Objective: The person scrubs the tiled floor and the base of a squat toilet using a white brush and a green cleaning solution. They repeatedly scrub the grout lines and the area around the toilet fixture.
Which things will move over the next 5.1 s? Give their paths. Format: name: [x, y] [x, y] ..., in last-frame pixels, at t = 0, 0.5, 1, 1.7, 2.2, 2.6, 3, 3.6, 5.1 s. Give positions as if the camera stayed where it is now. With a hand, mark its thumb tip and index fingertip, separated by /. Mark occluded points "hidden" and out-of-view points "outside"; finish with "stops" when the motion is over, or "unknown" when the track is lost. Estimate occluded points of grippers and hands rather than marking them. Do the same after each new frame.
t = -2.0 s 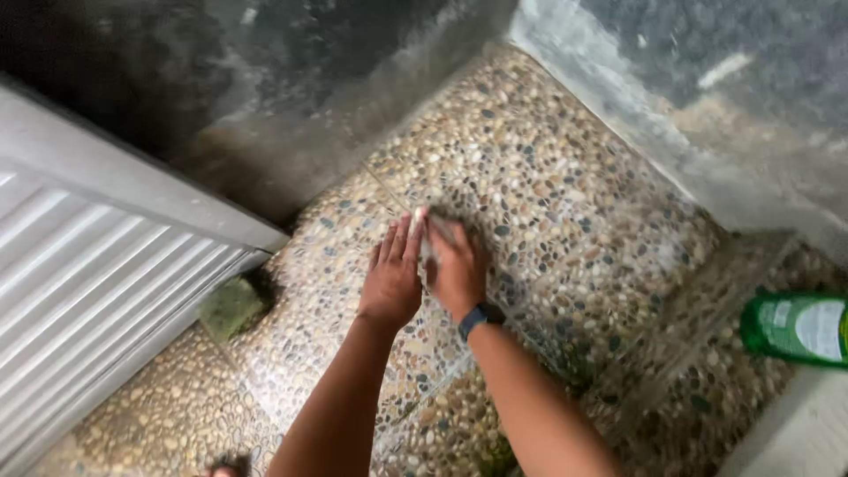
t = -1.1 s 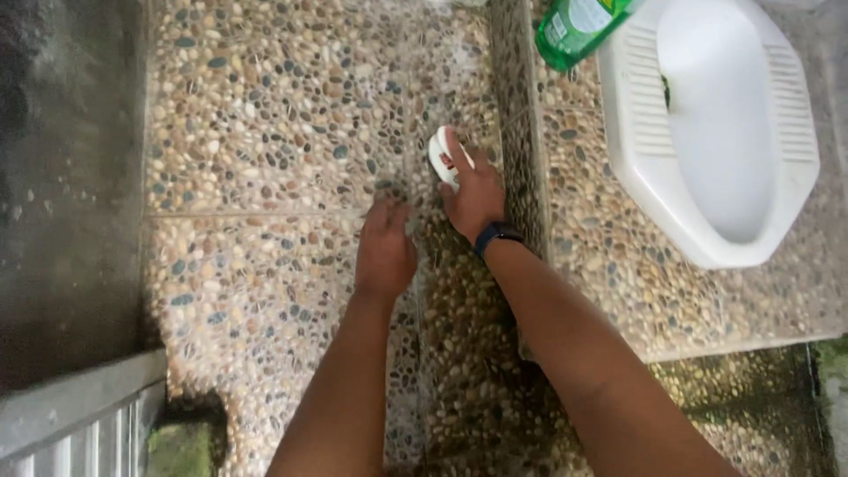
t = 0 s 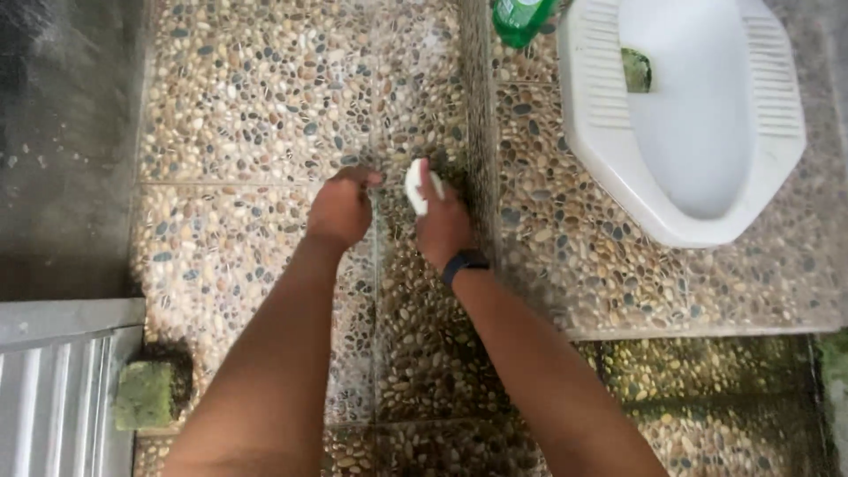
white scrub brush: [423, 187] [417, 209] [415, 178] [400, 198] [428, 180] [434, 180] [406, 188] [396, 196] [405, 185]
left hand: [360, 195]/[376, 179] [358, 214]/[361, 196] [361, 203]/[368, 180] [359, 202]/[378, 171] [361, 199]/[378, 169] [366, 195]/[385, 165] [369, 205]/[384, 171] [368, 202]/[385, 176] [361, 203]/[380, 166]
right hand: [426, 216]/[428, 157] [428, 234]/[413, 187] [417, 206]/[416, 150] [403, 230]/[391, 174] [418, 208]/[428, 158] [428, 204]/[442, 156] [411, 208]/[417, 157] [402, 216]/[403, 165] [406, 208]/[424, 156]

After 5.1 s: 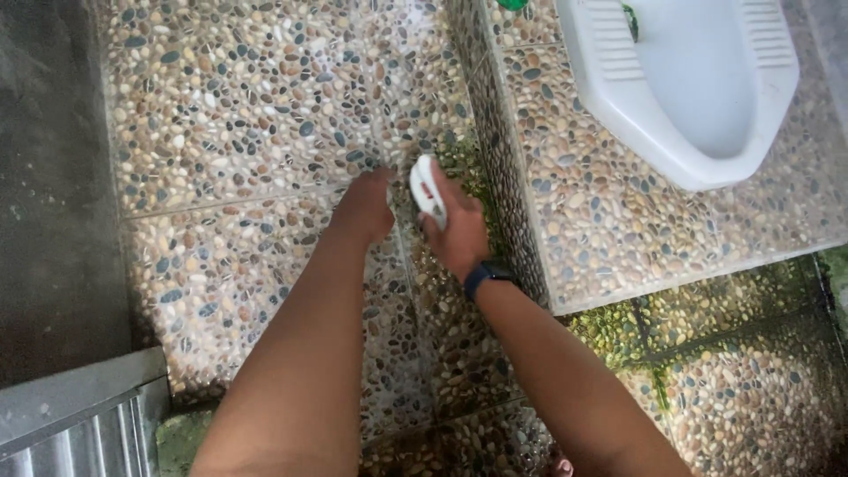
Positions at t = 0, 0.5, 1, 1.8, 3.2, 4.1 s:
white scrub brush: [428, 189] [416, 200] [448, 186] [460, 175] [423, 202] [445, 214]
left hand: [376, 215]/[387, 172] [393, 208]/[394, 175] [394, 213]/[395, 169] [390, 204]/[399, 164] [404, 217]/[401, 167] [393, 271]/[391, 219]
right hand: [431, 212]/[446, 155] [416, 227]/[415, 168] [443, 221]/[444, 164] [451, 205]/[460, 147] [427, 230]/[421, 172] [462, 231]/[446, 185]

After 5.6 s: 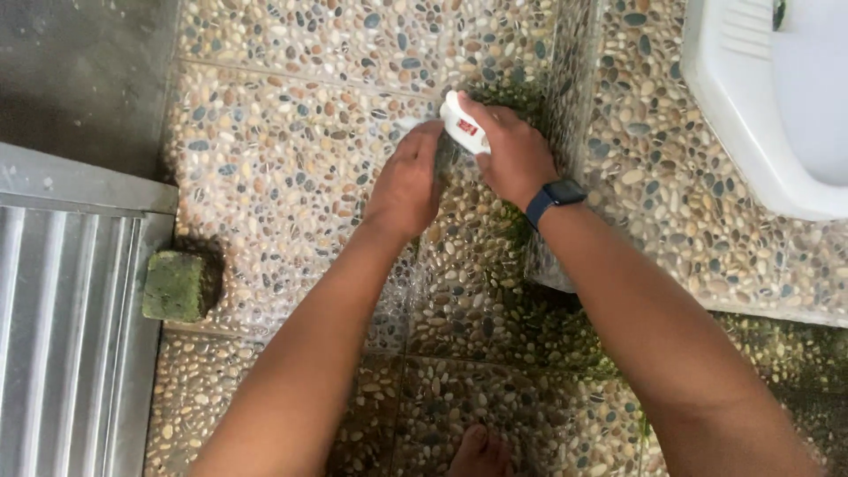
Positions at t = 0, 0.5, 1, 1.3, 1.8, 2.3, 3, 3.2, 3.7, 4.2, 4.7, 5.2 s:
white scrub brush: [464, 125] [470, 130] [476, 144] [472, 159] [467, 158] [490, 151] [473, 118] [484, 103] [478, 107] [463, 104] [473, 88] [456, 104]
left hand: [432, 179]/[437, 122] [440, 151]/[464, 82] [441, 162]/[465, 103] [440, 168]/[460, 119] [444, 171]/[460, 101] [440, 163]/[461, 106] [437, 167]/[443, 115] [434, 175]/[442, 133] [440, 176]/[447, 139] stops
right hand: [481, 154]/[465, 92] [474, 152]/[466, 98] [485, 164]/[465, 127] [484, 179]/[465, 135] [469, 179]/[455, 130] [498, 186]/[496, 137] [479, 150]/[488, 85] [488, 136]/[507, 69] [473, 138]/[478, 70] [465, 130]/[468, 58] [476, 117]/[477, 52] [457, 129]/[453, 59]

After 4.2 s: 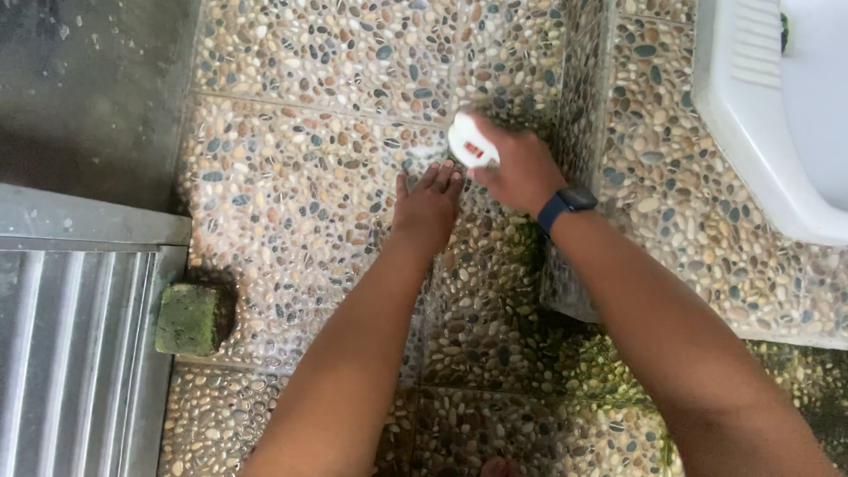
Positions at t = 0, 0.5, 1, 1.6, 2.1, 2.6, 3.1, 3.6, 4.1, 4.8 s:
white scrub brush: [472, 142] [481, 127] [465, 142] [478, 131] [464, 152] [490, 154] [501, 148] [524, 128] [522, 128] [544, 59]
left hand: [447, 210]/[458, 175] [450, 212]/[457, 177] [448, 211]/[457, 179] [444, 215]/[458, 180] [448, 210]/[457, 179] [448, 210]/[454, 178] [449, 212]/[457, 177] [464, 204]/[464, 166] [495, 145]/[499, 124] [511, 114]/[521, 101]
right hand: [474, 166]/[477, 99] [484, 154]/[485, 93] [466, 165]/[462, 100] [477, 159]/[487, 95] [465, 176]/[465, 110] [487, 183]/[493, 121] [493, 178]/[506, 116] [525, 157]/[516, 99] [498, 149]/[527, 85] [541, 41]/[555, 26]

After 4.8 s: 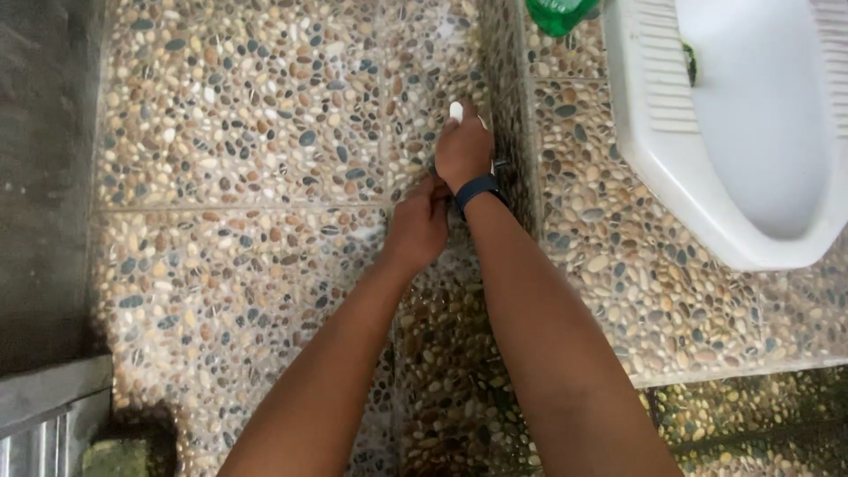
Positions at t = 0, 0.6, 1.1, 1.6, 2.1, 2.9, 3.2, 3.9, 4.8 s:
white scrub brush: [462, 129] [473, 238] [477, 164] [479, 137] [465, 236] [471, 183] [466, 148] [452, 198] [444, 186]
left hand: [442, 198]/[449, 182] [437, 232]/[443, 219] [441, 207]/[450, 207] [447, 194]/[446, 185] [453, 219]/[445, 216] [471, 171]/[458, 170] [460, 135]/[461, 142] [369, 233]/[369, 219] [369, 257]/[365, 226]
right hand: [455, 114]/[466, 96] [440, 232]/[474, 197] [466, 158]/[482, 137] [475, 121]/[487, 100] [428, 235]/[462, 200] [470, 161]/[455, 184] [453, 138]/[458, 120] [446, 206]/[469, 168] [426, 203]/[459, 162]

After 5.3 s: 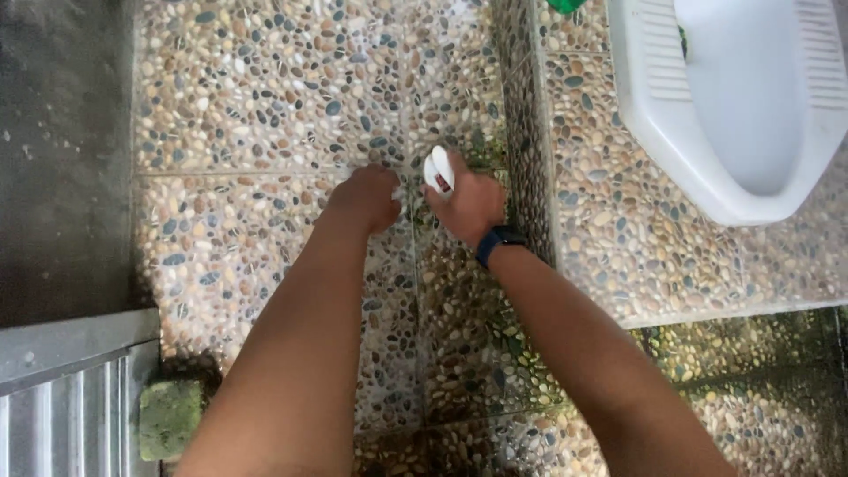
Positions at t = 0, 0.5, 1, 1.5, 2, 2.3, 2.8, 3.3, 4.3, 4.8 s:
white scrub brush: [440, 172] [436, 189] [427, 194] [433, 201] [421, 220] [422, 221] [415, 220] [427, 253] [421, 244] [443, 217]
left hand: [395, 207]/[389, 186] [378, 216]/[400, 184] [378, 216]/[399, 186] [377, 220]/[402, 183] [377, 221]/[400, 184] [378, 225]/[401, 192] [378, 223]/[401, 197] [375, 223]/[400, 188] [389, 230]/[416, 187] [399, 207]/[419, 182]
right hand: [427, 190]/[449, 148] [424, 206]/[438, 161] [415, 217]/[425, 170] [427, 222]/[425, 179] [416, 241]/[413, 198] [418, 244]/[412, 201] [410, 241]/[405, 203] [425, 274]/[408, 234] [419, 265]/[416, 218] [446, 238]/[446, 188]

